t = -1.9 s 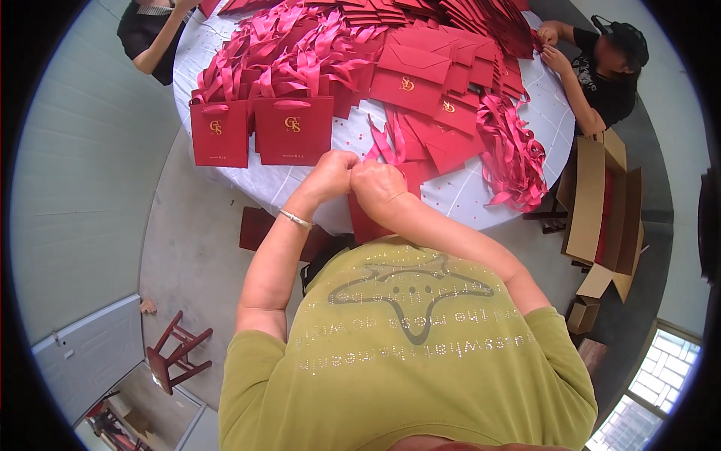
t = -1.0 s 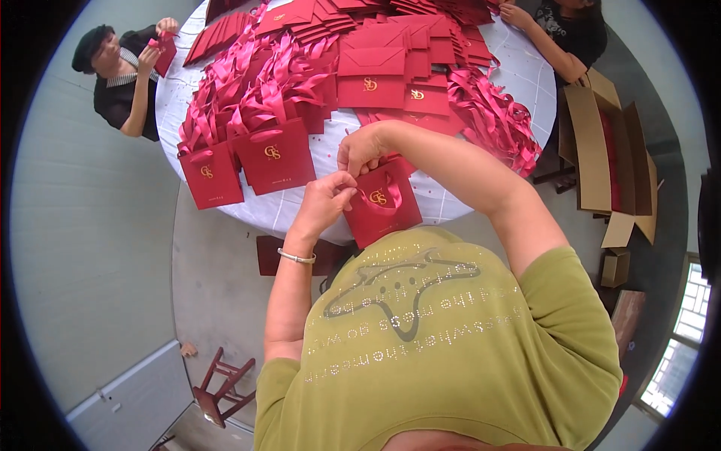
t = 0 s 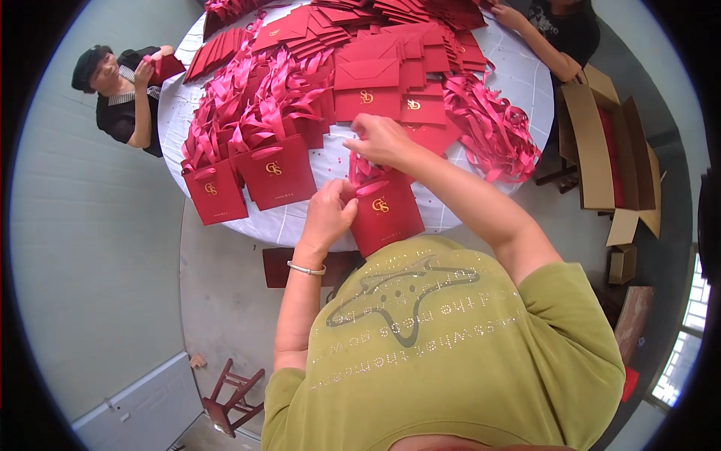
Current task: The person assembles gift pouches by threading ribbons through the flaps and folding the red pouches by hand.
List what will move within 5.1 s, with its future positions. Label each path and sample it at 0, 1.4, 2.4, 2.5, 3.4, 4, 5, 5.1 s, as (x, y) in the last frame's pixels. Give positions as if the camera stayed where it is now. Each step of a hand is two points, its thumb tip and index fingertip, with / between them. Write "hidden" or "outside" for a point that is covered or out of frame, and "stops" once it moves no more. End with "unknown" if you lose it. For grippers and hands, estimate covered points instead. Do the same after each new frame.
red gift bag with gold logo: (384, 212) (378, 216) (283, 183) (283, 183) (274, 165) (275, 175) stops
red gift bag with gold logo: (367, 90) (367, 90) (367, 90) (367, 90) (367, 90) (367, 90) (377, 104) (375, 114)
pink satin ribbon: (368, 184) (364, 192) (273, 161) (273, 161) (267, 144) (264, 156) stops
left hand: (355, 202)/(348, 189) (335, 162)/(341, 162) (286, 211)/(257, 205) (285, 210)/(254, 204) (242, 186)/(189, 186) (239, 187)/(197, 192) (336, 186)/(333, 174) (351, 171)/(350, 159)
right hand: (352, 143)/(360, 136) (398, 199)/(410, 200) (321, 183)/(323, 161) (319, 196)/(323, 169) (297, 173)/(312, 155) (297, 184)/(312, 156) (384, 104)/(406, 77) (387, 118)/(414, 92)

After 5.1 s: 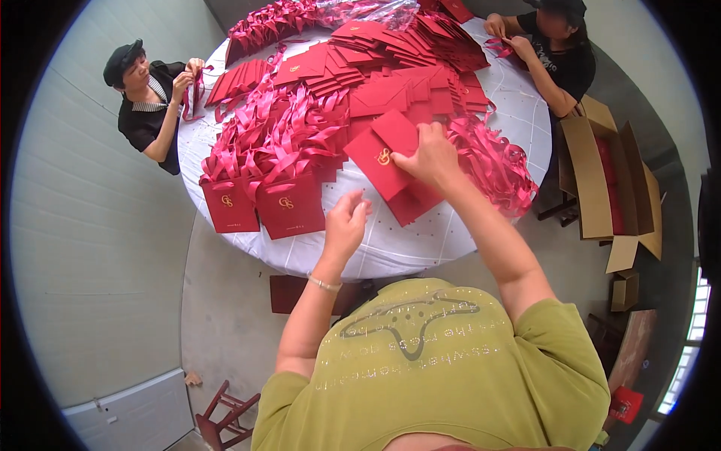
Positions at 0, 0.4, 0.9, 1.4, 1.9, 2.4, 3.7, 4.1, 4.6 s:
red gift bag with gold logo: (386, 153) (389, 182) (367, 237) (379, 250) stops
pink satin ribbon: hidden hidden hidden (488, 148) (452, 225) (408, 209) (445, 223) stops
left hand: (362, 204)/(362, 194) (362, 195)/(361, 194) (348, 215)/(346, 211) (367, 224)/(365, 221) (383, 214)/(382, 216) (377, 219)/(379, 215) (370, 215)/(375, 215) stops
right hand: (397, 157)/(422, 133) (396, 195)/(431, 167) (466, 165)/(469, 165) (478, 147)/(481, 149) (397, 223)/(402, 220) (396, 185)/(394, 186) (390, 218)/(391, 214) (384, 219)/(385, 216) (378, 216)/(383, 214)

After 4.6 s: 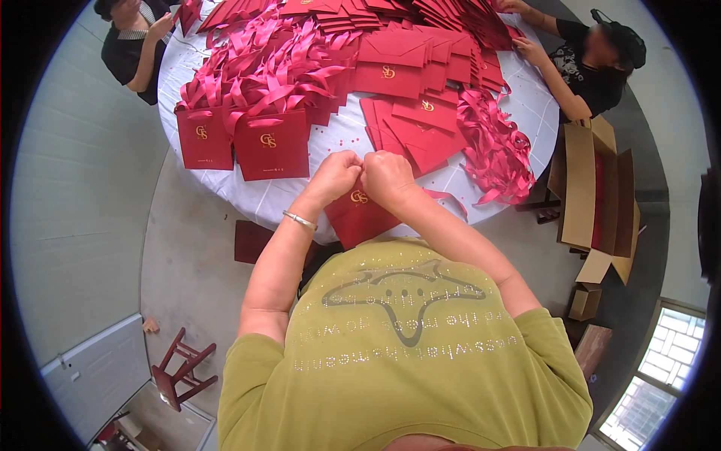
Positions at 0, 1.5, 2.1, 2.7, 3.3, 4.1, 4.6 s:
pink satin ribbon: (437, 195) (406, 187) (400, 184) (419, 168) (366, 158) stops
left hand: (358, 169)/(362, 169) (376, 184)/(369, 176) (374, 176)/(372, 167) (369, 169)/(371, 164) (353, 173)/(357, 167) (337, 180)/(343, 183) (335, 178)/(341, 182)
right hand: (367, 172)/(371, 171) (365, 145)/(365, 136) (414, 197)/(417, 175) (465, 175)/(458, 151) (375, 164)/(374, 160) (371, 171)/(369, 163) (355, 191)/(357, 187)

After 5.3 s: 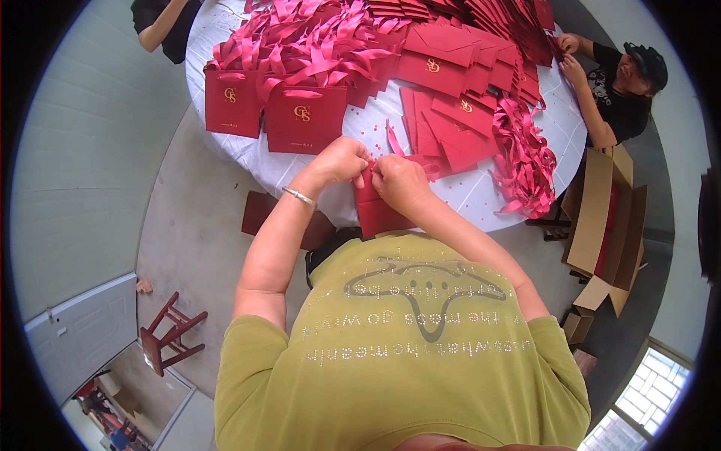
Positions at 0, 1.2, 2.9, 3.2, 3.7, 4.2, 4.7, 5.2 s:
pink satin ribbon: (399, 154) (413, 188) (398, 175) (398, 176) (397, 164) (397, 163) (402, 166) (403, 166)
left hand: (366, 163)/(370, 168) (370, 173)/(370, 168) (368, 168)/(375, 159) (371, 170)/(379, 161) (370, 170)/(379, 163) (370, 171)/(378, 161) (372, 174)/(379, 165) (373, 176)/(382, 170)
right hand: (375, 172)/(378, 169) (378, 164)/(375, 159) (385, 128)/(394, 122) (389, 124)/(391, 121) (394, 108)/(397, 108) (433, 160)/(444, 164) (422, 185)/(432, 186) (408, 151)/(410, 160)

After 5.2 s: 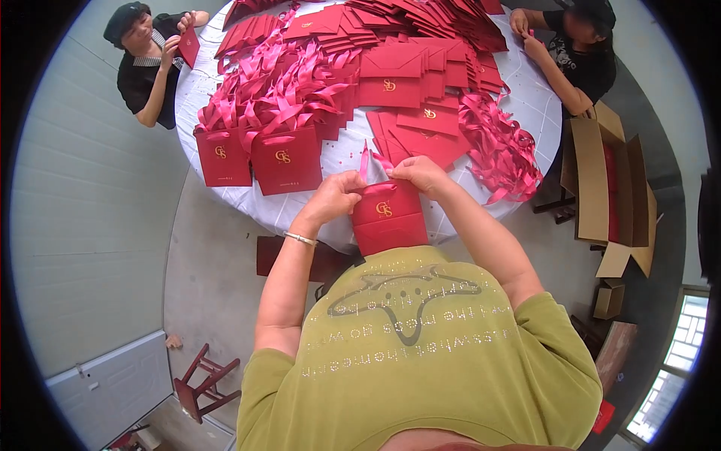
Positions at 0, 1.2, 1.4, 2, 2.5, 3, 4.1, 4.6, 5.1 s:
red gift bag with gold logo: (388, 216) (383, 175) (377, 181) (361, 200) (361, 200) (361, 200) (381, 206) stops
pink satin ribbon: (381, 183) (360, 137) (361, 136) (371, 146) (371, 146) (371, 146) (381, 151) (385, 153) (386, 153)
pink satin ribbon: hidden hidden hidden (481, 148) (410, 196) (415, 193) (426, 212) (428, 210) (431, 224)
left hand: (359, 199)/(365, 192) (340, 168)/(354, 165) (328, 174)/(339, 175) (368, 193)/(358, 177) (401, 160)/(409, 164) (414, 188)/(423, 192) (374, 178)/(375, 174) (383, 174)/(387, 177) (383, 174)/(387, 176)
right hand: (386, 169)/(391, 177) (379, 214)/(372, 189) (386, 209)/(389, 184) (466, 135)/(468, 140) (423, 230)/(422, 226) (414, 149)/(403, 152) (407, 180)/(402, 176) (407, 174)/(405, 173) (400, 180)/(400, 176)

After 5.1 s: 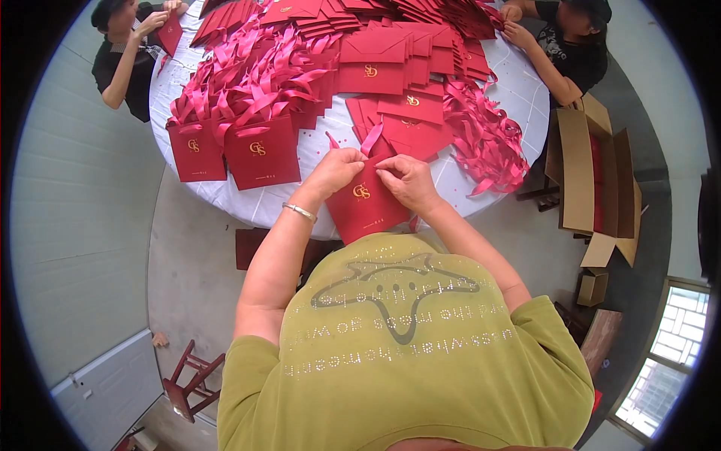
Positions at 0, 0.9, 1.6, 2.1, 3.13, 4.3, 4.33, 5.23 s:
pink satin ribbon: (366, 142) (371, 139) (351, 153) (350, 147) (354, 144) (352, 142) (352, 141) (340, 145)
pink satin ribbon: (413, 216) (412, 220) (409, 191) (400, 179) (391, 171) (405, 163) (405, 162) (367, 162)
left hand: (363, 164)/(367, 166) (366, 165)/(368, 163) (383, 178)/(373, 170) (375, 175)/(364, 172) (374, 172)/(374, 165) (373, 170)/(372, 165) (373, 170)/(372, 165) (359, 172)/(360, 158)
right hand: (381, 171)/(381, 167) (374, 164)/(377, 163) (379, 169)/(372, 166) (369, 135)/(370, 129) (401, 179)/(400, 162) (432, 163)/(422, 152) (432, 159)/(423, 150) (373, 168)/(371, 163)

